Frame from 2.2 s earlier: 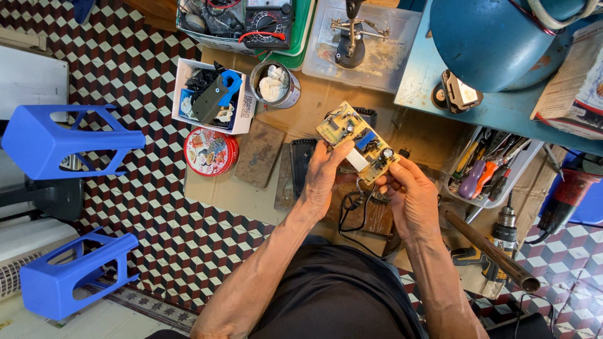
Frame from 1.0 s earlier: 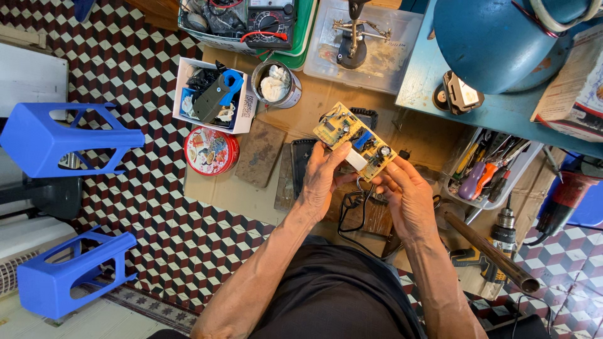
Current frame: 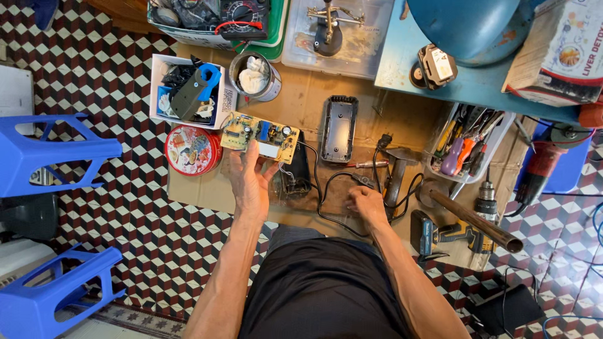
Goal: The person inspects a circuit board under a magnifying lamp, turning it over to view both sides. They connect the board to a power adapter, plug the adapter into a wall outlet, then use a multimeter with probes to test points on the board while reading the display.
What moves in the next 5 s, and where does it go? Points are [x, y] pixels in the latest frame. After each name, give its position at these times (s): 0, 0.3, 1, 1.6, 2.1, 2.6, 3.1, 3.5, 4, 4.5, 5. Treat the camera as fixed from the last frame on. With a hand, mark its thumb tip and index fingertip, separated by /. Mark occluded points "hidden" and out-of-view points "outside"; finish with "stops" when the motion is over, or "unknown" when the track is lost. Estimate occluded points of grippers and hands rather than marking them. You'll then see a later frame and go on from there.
yellow circuit board: [260, 137] [261, 136] [268, 131] [203, 165] [202, 183] [227, 178] [195, 177] [210, 159] [189, 198] [187, 207] [187, 207]
black plastic case half: [339, 130] [339, 130] [339, 130] [341, 130] [328, 172] [351, 111] stops
black vented plastic case half: [296, 170] [296, 170] [296, 170] [296, 170] [296, 170] [296, 170] [296, 170] [296, 170] [288, 162] stops
tin can with white rags: [254, 77] [254, 77] [254, 77] [254, 77] [254, 77] [254, 77] [259, 81] [336, 164] [310, 169] stops
brown rectangular wooden board: [232, 146] [232, 146] [232, 146] [232, 146] [232, 146] [232, 146] [232, 146] [232, 146] [232, 146] [242, 155] [232, 153]
left hand: [251, 145]/[249, 136] [251, 142]/[249, 130] [259, 140]/[259, 130] [184, 178]/[189, 164] [187, 203]/[192, 186] [209, 192]/[216, 178] [174, 189]/[183, 171] [188, 171]/[194, 147] [171, 211]/[174, 192] [170, 217]/[176, 204] [167, 218]/[177, 204]
right hand: [350, 186]/[345, 189] [360, 168]/[343, 177] [372, 147]/[385, 141] [351, 142]/[356, 137] [342, 185]/[343, 169] [342, 121]/[355, 103] [274, 85]/[274, 77] [355, 174]/[359, 165] [274, 153]/[282, 141] [260, 147]/[274, 122] [261, 170]/[228, 153]

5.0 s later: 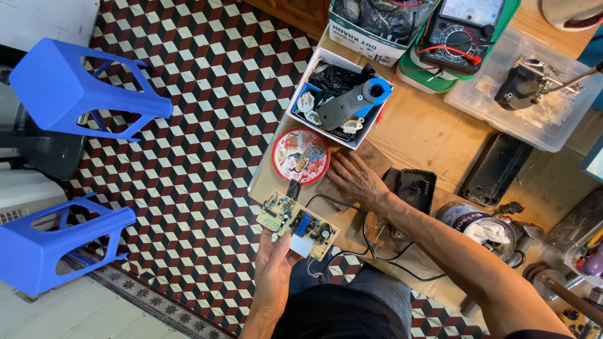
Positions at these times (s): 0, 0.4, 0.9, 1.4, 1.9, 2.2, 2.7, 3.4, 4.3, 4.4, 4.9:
yellow circuit board: [298, 225] [314, 240] [383, 241] [439, 274] [522, 257] [521, 250] [516, 249] stops
brown rectangular wooden board: [355, 177] [363, 194] [491, 243] [473, 230] [496, 251] stops
black power cord with plug: [424, 278] [424, 278] [424, 278] [424, 278] [424, 278] [424, 278] [424, 278] [424, 278] [409, 274] stops
black output cable with connector: [358, 209] [358, 209] [358, 209] [358, 209] [358, 209] [358, 209] [358, 209] [358, 209] [388, 213] [392, 212] [398, 215]
left hand: [283, 236]/[282, 215] [288, 248]/[290, 208] [339, 237]/[341, 201] [384, 255]/[384, 220] [491, 245]/[474, 223] [482, 240]/[462, 219] [420, 195]/[426, 172] [439, 203]/[437, 192] [398, 235]/[397, 222] [400, 235]/[402, 221] [405, 224]/[420, 221]
right hand: [353, 193]/[326, 165] [353, 210]/[344, 172] [524, 244]/[490, 229] [502, 233]/[509, 213] [527, 278]/[501, 250] [503, 267]/[501, 247] [533, 296]/[539, 286] [434, 289]/[423, 268] [420, 263]/[424, 253] [433, 265]/[439, 253] [412, 268]/[403, 266]

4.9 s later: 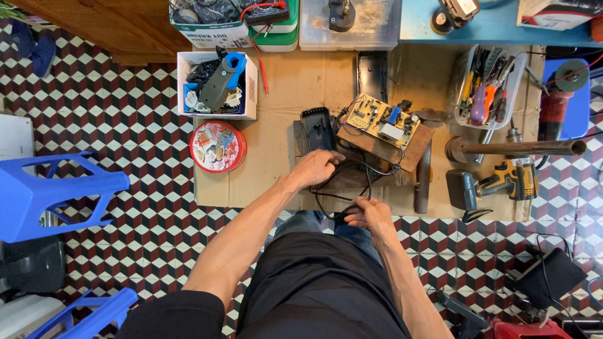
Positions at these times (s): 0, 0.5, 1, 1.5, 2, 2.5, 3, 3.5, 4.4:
brown rectangular wooden board: [386, 138] [386, 138] [386, 138] [386, 138] [386, 138] [386, 138] [384, 141] [374, 147] [376, 147]
black power cord with plug: [358, 200] [375, 200] [364, 193] [366, 198] [369, 198] [357, 187] [357, 187] [408, 134] [404, 105]
black output cable with connector: [339, 166] [322, 193] [338, 192] [336, 179] [274, 137] [287, 146] stops
left hand: [330, 162]/[343, 154] [316, 161]/[313, 157] [328, 187]/[334, 185] [316, 190]/[318, 185] [233, 120]/[235, 112] [278, 136]/[263, 109] [347, 134]/[341, 127] [340, 154]/[330, 147] [353, 153]/[351, 156]
right hand: [358, 196]/[354, 201] [370, 203]/[367, 207] [361, 195]/[356, 199] [377, 191]/[358, 185] [377, 192]/[359, 188] [366, 201]/[358, 190] [429, 190]/[419, 186] [426, 126]/[417, 130] [399, 105]/[404, 113]

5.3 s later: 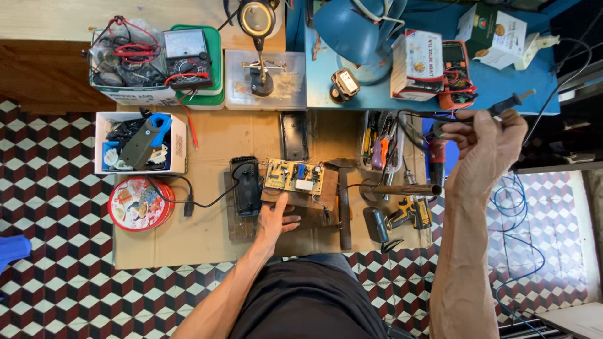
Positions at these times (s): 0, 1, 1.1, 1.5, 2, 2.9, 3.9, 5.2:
black power cord with plug: [443, 117] [431, 138] [418, 135] [369, 139] [342, 134] [367, 110] [449, 38] [440, 40]
blue desk lamp: [353, 30] [353, 30] [353, 30] [353, 30] [353, 30] [353, 30] [365, 11] [381, 17]
left hand: [284, 197]/[286, 199] [380, 154]/[385, 162] [377, 158]/[375, 155] [349, 127]/[349, 117] [317, 131]/[319, 124] [334, 110]/[334, 114] [376, 29]/outside [387, 39]/outside
right hand: [484, 112]/[497, 106] [442, 137]/[455, 118] [429, 138]/[442, 119] [366, 146]/[370, 129] [340, 132]/[336, 131] [363, 128]/[356, 127] [414, 6]/outside [397, 57]/[400, 50]

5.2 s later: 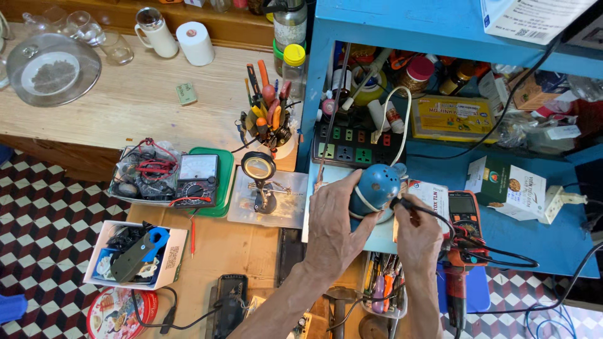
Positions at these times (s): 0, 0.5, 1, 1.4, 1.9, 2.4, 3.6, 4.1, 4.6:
black power cord with plug: [438, 217] [397, 279] [342, 288] [311, 288] [334, 289] [378, 269] [323, 229] [315, 199] [333, 172]
blue desk lamp: [373, 194] [349, 210] stops
left hand: [379, 216]/[358, 173] [284, 257]/[286, 236] [301, 314]/[313, 279] [285, 305]/[299, 286] [318, 310]/[326, 282] [328, 321]/[330, 285] [280, 227]/[281, 212] [333, 142]/[347, 134] [337, 139]/[337, 133]
right hand: [399, 207]/[403, 198] [353, 288]/[358, 270] [303, 308]/[316, 283] [321, 335]/[332, 316] [333, 322]/[343, 300] [387, 308]/[391, 291] [312, 281]/[322, 250] [278, 287]/[314, 237] [283, 266]/[302, 229]

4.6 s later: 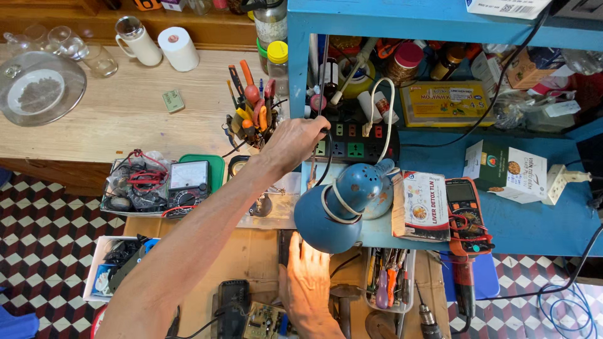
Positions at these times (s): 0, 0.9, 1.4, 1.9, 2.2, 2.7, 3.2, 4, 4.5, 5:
black power cord with plug: [324, 169] [352, 137] [346, 145] [350, 143] [351, 144] [372, 261] stops
left hand: [325, 136]/[325, 129] [334, 122]/[333, 112] [332, 123]/[326, 114] [331, 128]/[327, 119] [334, 130]/[328, 119] unknown
right hand: [281, 269]/[297, 231] [299, 283]/[304, 263] [320, 286]/[324, 274] [327, 290]/[331, 276] [333, 292]/[337, 277] [377, 328]/[383, 309] outside outside/[352, 328] outside [460, 268]/[510, 248]

